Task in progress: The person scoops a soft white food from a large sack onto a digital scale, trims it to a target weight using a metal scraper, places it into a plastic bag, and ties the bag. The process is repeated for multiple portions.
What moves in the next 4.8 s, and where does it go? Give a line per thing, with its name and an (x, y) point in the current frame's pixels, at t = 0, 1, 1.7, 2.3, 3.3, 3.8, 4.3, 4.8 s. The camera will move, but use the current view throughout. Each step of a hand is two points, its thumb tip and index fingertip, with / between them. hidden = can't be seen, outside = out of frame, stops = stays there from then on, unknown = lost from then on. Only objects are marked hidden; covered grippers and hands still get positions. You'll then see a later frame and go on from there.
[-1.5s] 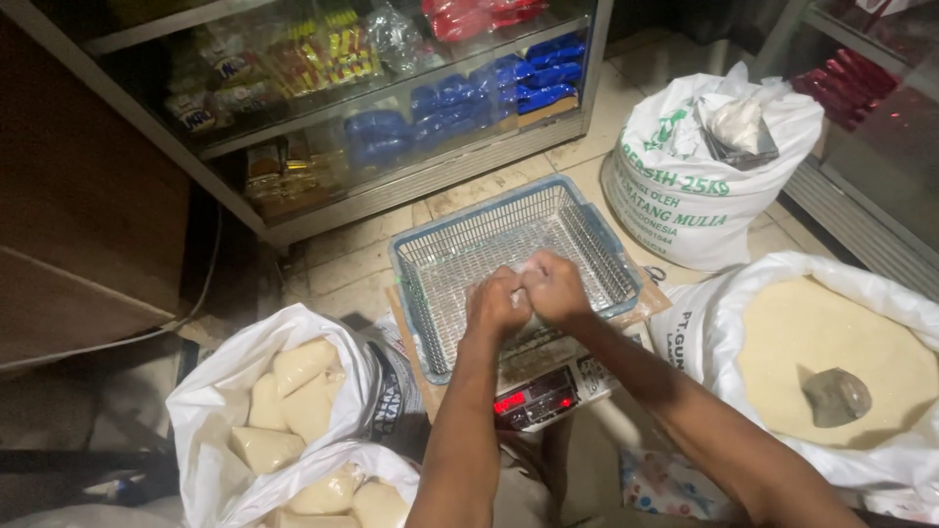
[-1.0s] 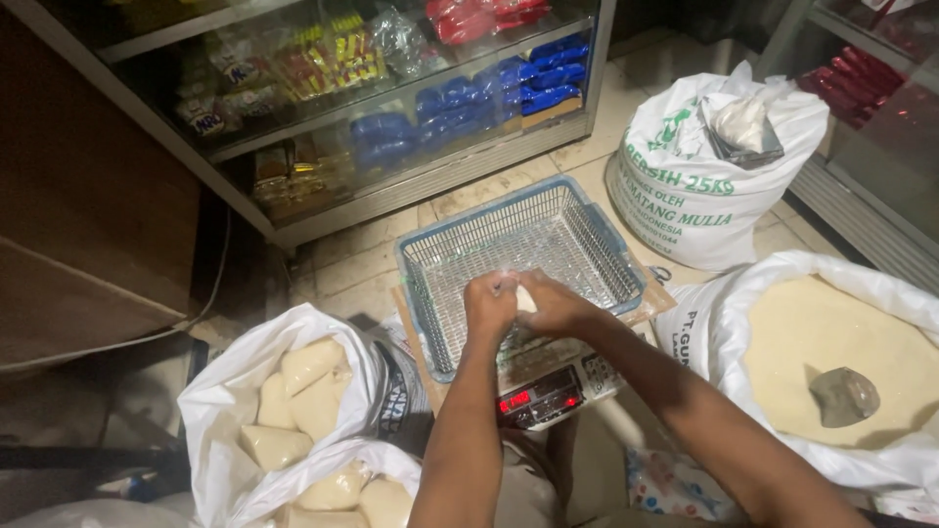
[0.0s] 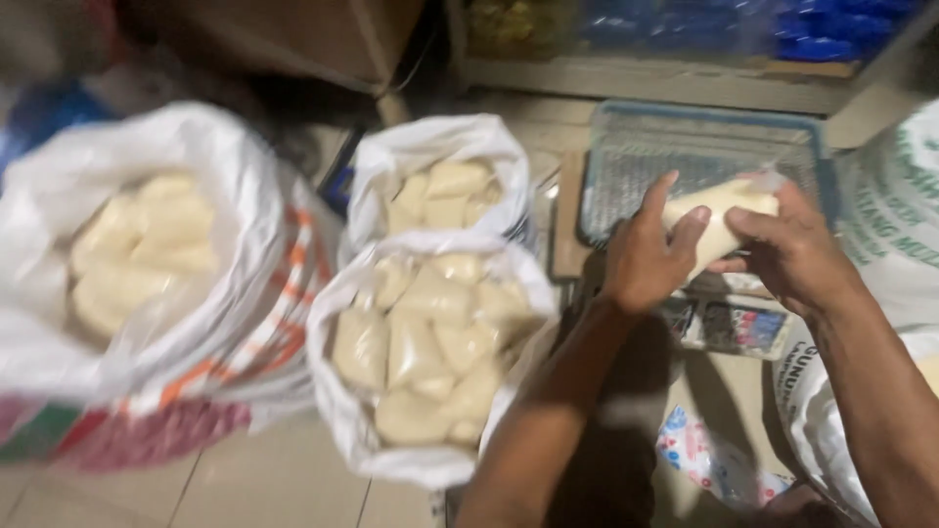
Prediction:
tied plastic bag of pale sugar: (714, 219) (476, 267) (506, 271) hidden hidden hidden hidden hidden
clear plastic bag: hidden hidden hidden hidden hidden hidden (840, 448) (935, 443)
left hand: (701, 214)/(674, 174) (468, 278)/(466, 265) (794, 304)/(811, 284) (867, 399)/(870, 389) (878, 378)/(871, 374) (896, 377)/(894, 368) (874, 428)/(886, 399) (909, 385)/(898, 385)
right hand: (731, 215)/(735, 185) (500, 333)/(487, 301) (770, 297)/(777, 329) (720, 469)/(723, 457) outside/(760, 520) (764, 483)/(787, 471) (893, 448)/(881, 424) outside

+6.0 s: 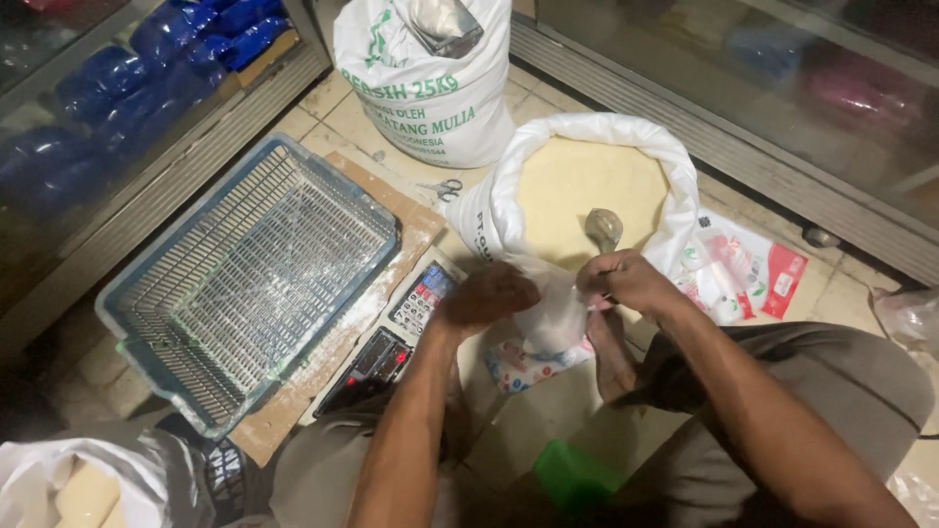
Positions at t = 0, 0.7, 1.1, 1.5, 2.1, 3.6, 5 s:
clear plastic bag: (552, 308) (536, 274) (571, 238) (573, 225) (666, 74) (551, 101) (557, 120)
left hand: (535, 320)/(541, 283) (550, 289)/(539, 301) (560, 309)/(544, 319) (503, 251)/(521, 237) (574, 158)/(578, 154) (554, 131)/(528, 107) (535, 118)/(543, 128)
right hand: (586, 286)/(578, 287) (545, 304)/(541, 259) (588, 252)/(581, 251) (610, 234)/(604, 238) (669, 78)/(678, 95) (577, 128)/(578, 142) (578, 108)/(574, 89)

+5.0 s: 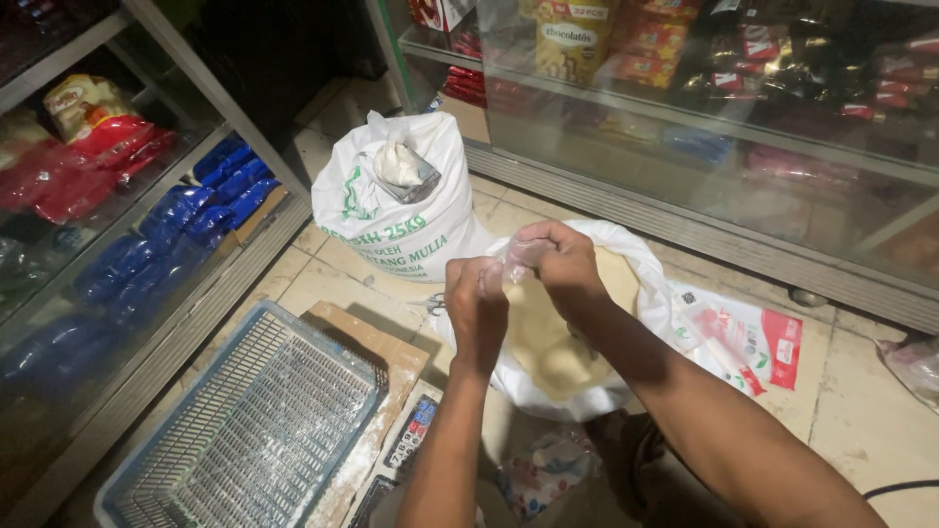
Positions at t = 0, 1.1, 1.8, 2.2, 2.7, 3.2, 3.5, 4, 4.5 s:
clear plastic bag: (506, 264) (499, 279) (488, 264) (494, 279) (495, 289) (478, 293) (467, 293) (465, 297) (499, 296)
metal scoop: (584, 343) (584, 343) (584, 343) (584, 343) (584, 343) (598, 330) (585, 284) (557, 315) (553, 315)
left hand: (485, 267)/(494, 273) (477, 245)/(499, 269) (476, 277)/(456, 270) (485, 276)/(488, 271) (474, 281)/(473, 278) (452, 285)/(459, 285) (436, 292)/(447, 282) (450, 299)/(450, 297) (485, 295)/(480, 296)
right hand: (523, 250)/(517, 235) (509, 266)/(518, 268) (502, 279)/(504, 289) (530, 289)/(525, 290) (555, 294)/(557, 282) (597, 305)/(603, 297) (605, 265)/(608, 256) (569, 306)/(574, 302) (564, 319)/(571, 320)

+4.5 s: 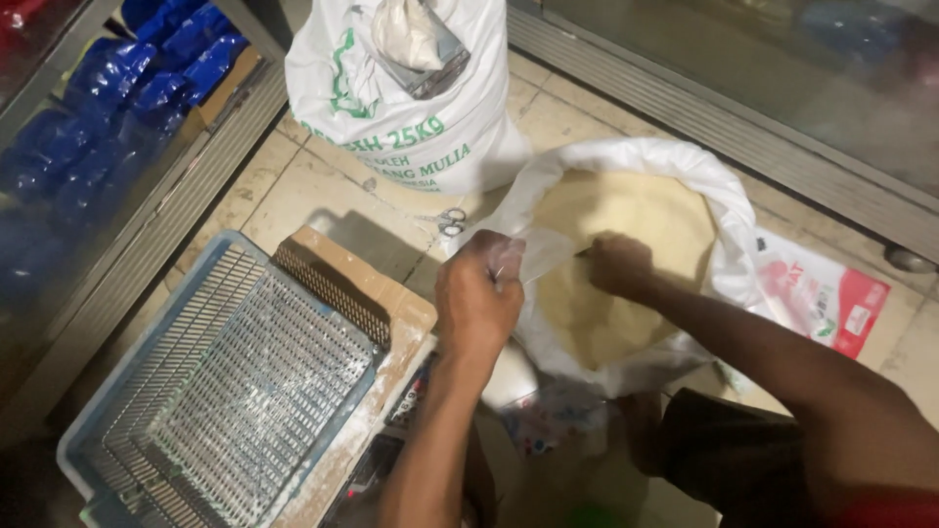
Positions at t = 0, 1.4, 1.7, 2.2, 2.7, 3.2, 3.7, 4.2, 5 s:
clear plastic bag: (534, 254) (610, 227) (607, 229) (606, 227) (605, 226) (606, 229) (607, 236) (571, 236) (559, 241)
metal scoop: (587, 257) (681, 237) (674, 233) (673, 233) (668, 232) (664, 232) (666, 247) (678, 246) (596, 297)
left hand: (515, 250)/(507, 250) (602, 225)/(603, 236) (599, 223)/(601, 236) (599, 221)/(602, 233) (599, 222)/(603, 232) (600, 226)/(602, 233) (598, 231)/(603, 238) (561, 221)/(559, 228) (537, 220)/(543, 223)
right hand: (599, 259)/(606, 261) (742, 233)/(756, 219) (724, 230)/(742, 213) (718, 229)/(737, 208) (699, 226)/(731, 198) (683, 215)/(721, 184) (684, 193)/(690, 207) (721, 193)/(725, 205) (601, 285)/(603, 287)

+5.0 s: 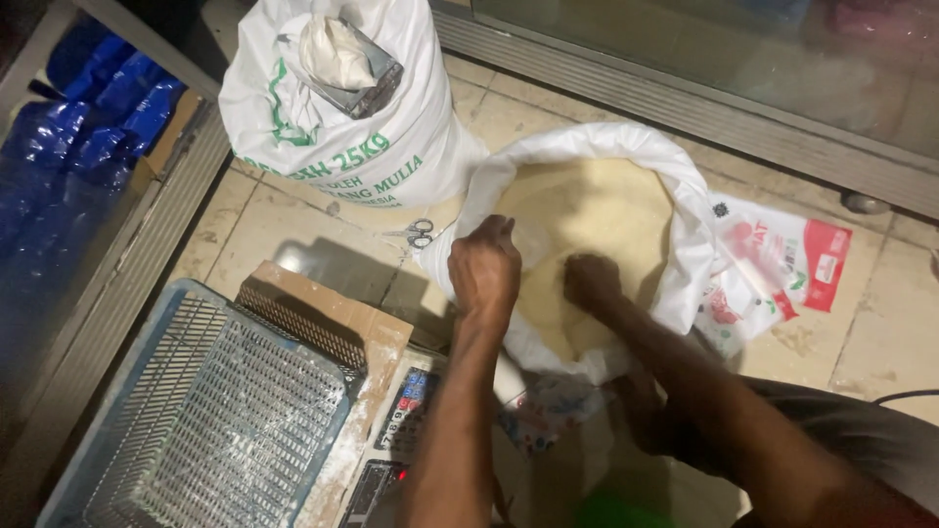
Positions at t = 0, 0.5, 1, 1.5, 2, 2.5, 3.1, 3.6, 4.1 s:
clear plastic bag: (525, 242) (527, 236) (549, 233) (565, 229) (559, 229) stops
metal scoop: (575, 289) (597, 250) (643, 204) (628, 217) (626, 217) (622, 220) (616, 214) (606, 218) (602, 221)
left hand: (500, 225)/(507, 226) (507, 228)/(513, 231) (529, 213)/(526, 228) (557, 211)/(556, 230) (551, 214)/(551, 231) (542, 216)/(545, 229) stops
right hand: (579, 275)/(582, 277) (610, 236)/(615, 236) (711, 175)/(713, 167) (684, 183)/(693, 173) (677, 181)/(685, 175) (665, 176)/(680, 180) (655, 171)/(671, 172) (640, 179)/(659, 174) (616, 178)/(630, 164)

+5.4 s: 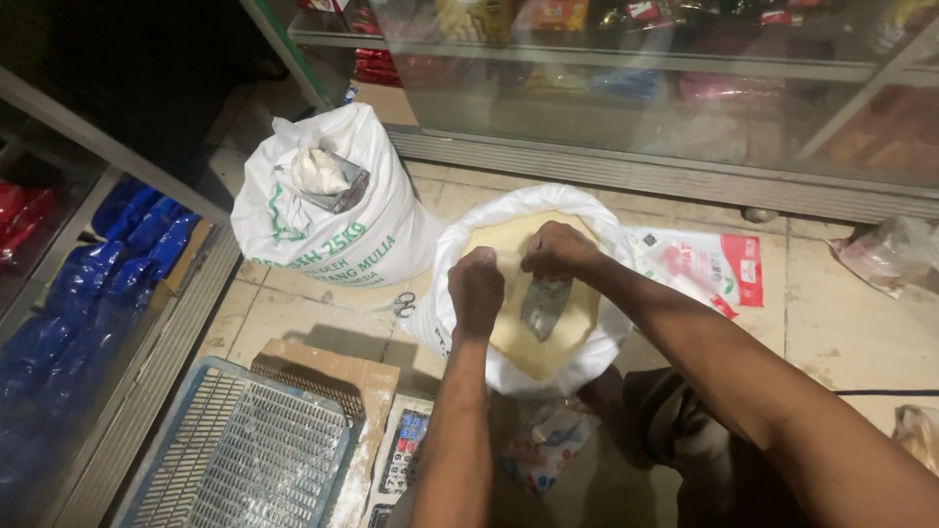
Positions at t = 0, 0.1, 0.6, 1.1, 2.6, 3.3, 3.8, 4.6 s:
clear plastic bag: (509, 265) (510, 266) (520, 262) (492, 258) (501, 262) (343, 331) (240, 492) (287, 492)
left hand: (484, 262)/(492, 270) (484, 262)/(492, 270) (491, 258)/(493, 266) (470, 235)/(477, 235) (456, 258)/(504, 250) (293, 302)/(297, 300) (192, 515)/(203, 503) (256, 504)/(271, 494)
right hand: (527, 264)/(535, 271) (529, 265)/(534, 270) (541, 247)/(545, 253) (514, 268)/(488, 252) (502, 259)/(521, 263) (348, 325)/(364, 315) (247, 470)/(258, 460) (297, 475)/(315, 460)

